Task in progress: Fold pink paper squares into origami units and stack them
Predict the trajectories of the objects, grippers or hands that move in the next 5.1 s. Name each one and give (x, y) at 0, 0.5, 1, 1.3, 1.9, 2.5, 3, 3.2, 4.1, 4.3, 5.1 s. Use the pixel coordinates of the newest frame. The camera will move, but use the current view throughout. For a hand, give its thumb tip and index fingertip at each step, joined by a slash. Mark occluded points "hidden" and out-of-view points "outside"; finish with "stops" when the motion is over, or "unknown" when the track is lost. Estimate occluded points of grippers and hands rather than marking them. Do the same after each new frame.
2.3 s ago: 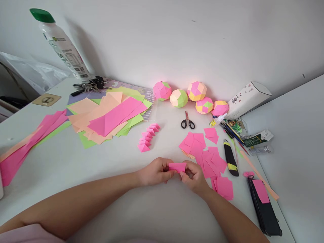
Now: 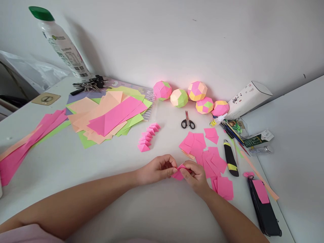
left hand: (178, 169)/(174, 170) (176, 171)/(184, 169) (175, 171)/(183, 164) (174, 171)/(183, 162) (176, 169)/(181, 172) (176, 170)/(181, 172) (176, 169)/(181, 172) (177, 170)/(181, 173) (177, 169)/(176, 172) (177, 171)/(180, 168) (177, 169)/(177, 169)
right hand: (182, 169)/(184, 176) (181, 169)/(186, 177) (181, 170)/(183, 176) (182, 169)/(183, 175) (183, 168)/(184, 167) (182, 167)/(181, 165) (182, 168)/(181, 168) (182, 168)/(181, 168) (182, 169)/(179, 167) (183, 167)/(180, 168) (180, 170)/(176, 167)

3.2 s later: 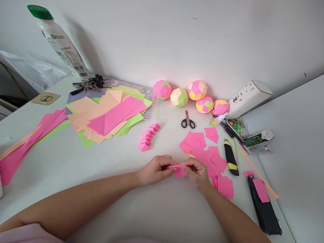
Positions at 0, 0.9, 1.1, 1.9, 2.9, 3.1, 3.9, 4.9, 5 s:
pink paper square: (179, 169) (177, 167) (178, 169) (177, 173) (178, 174) stops
left hand: (177, 169)/(181, 172) (177, 168)/(177, 171) (177, 170)/(180, 167) (178, 168)/(178, 168) (177, 166)/(174, 169) (176, 166)/(173, 170) (176, 170)/(173, 173) (175, 172)/(171, 172) (174, 170)/(170, 170)
right hand: (183, 167)/(182, 167) (182, 168)/(179, 166) (183, 167)/(180, 168) (181, 170)/(177, 166) (181, 169)/(177, 168) (180, 170)/(177, 168) (179, 170)/(177, 173) (181, 172)/(182, 176) (182, 171)/(184, 175)

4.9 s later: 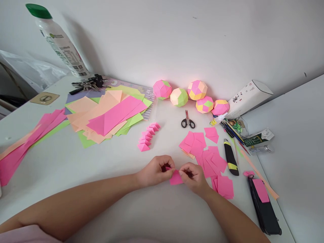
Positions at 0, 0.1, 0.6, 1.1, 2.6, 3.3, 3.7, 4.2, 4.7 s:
pink paper square: (176, 177) (178, 176) (177, 169) (173, 167) (174, 168) stops
left hand: (174, 172)/(171, 172) (174, 170)/(170, 171) (175, 159)/(172, 160) (174, 158)/(173, 156) (176, 169)/(182, 162) (176, 170)/(181, 163) (177, 169)/(181, 170) (177, 169)/(171, 178) (177, 169)/(167, 177)
right hand: (181, 172)/(182, 176) (182, 171)/(184, 175) (183, 167)/(183, 168) (181, 169)/(179, 169) (180, 170)/(181, 175) (182, 169)/(182, 174) (182, 169)/(181, 172) (181, 169)/(182, 166) (181, 170)/(179, 167)

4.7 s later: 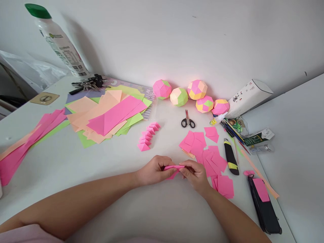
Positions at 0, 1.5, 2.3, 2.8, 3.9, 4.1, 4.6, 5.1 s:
left hand: (177, 169)/(167, 176) (175, 172)/(166, 177) (177, 172)/(174, 176) (177, 171)/(175, 174) (177, 167)/(178, 167) (177, 167)/(177, 168) (177, 167)/(175, 170) (177, 167)/(174, 170)
right hand: (181, 169)/(179, 166) (183, 169)/(182, 172) (181, 170)/(178, 172) (181, 171)/(177, 170) (181, 169)/(178, 166) (181, 169)/(178, 167) (180, 170)/(177, 168) (179, 170)/(177, 169)

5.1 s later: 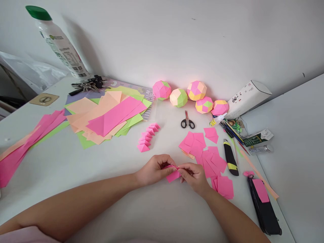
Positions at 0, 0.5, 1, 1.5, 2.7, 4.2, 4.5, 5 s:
left hand: (177, 168)/(174, 171) (177, 168)/(173, 172) (177, 166)/(172, 170) (174, 160)/(171, 165) (173, 162)/(169, 165) (177, 171)/(173, 173) (176, 169)/(172, 171) (174, 161)/(171, 165)
right hand: (179, 170)/(176, 170) (179, 170)/(177, 172) (180, 170)/(177, 171) (180, 169)/(178, 171) (182, 168)/(182, 168) (180, 171)/(180, 174) (185, 170)/(186, 174) (182, 168)/(182, 169)

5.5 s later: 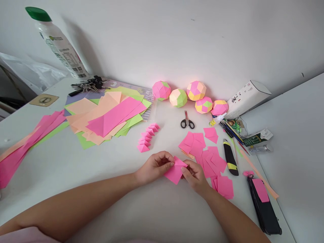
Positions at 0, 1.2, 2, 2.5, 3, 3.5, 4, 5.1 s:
left hand: (175, 163)/(174, 163) (176, 170)/(177, 162) (177, 169)/(173, 168) (177, 169)/(171, 170) (177, 167)/(170, 171) (177, 172)/(172, 174) (177, 168)/(171, 173) (175, 166)/(169, 172)

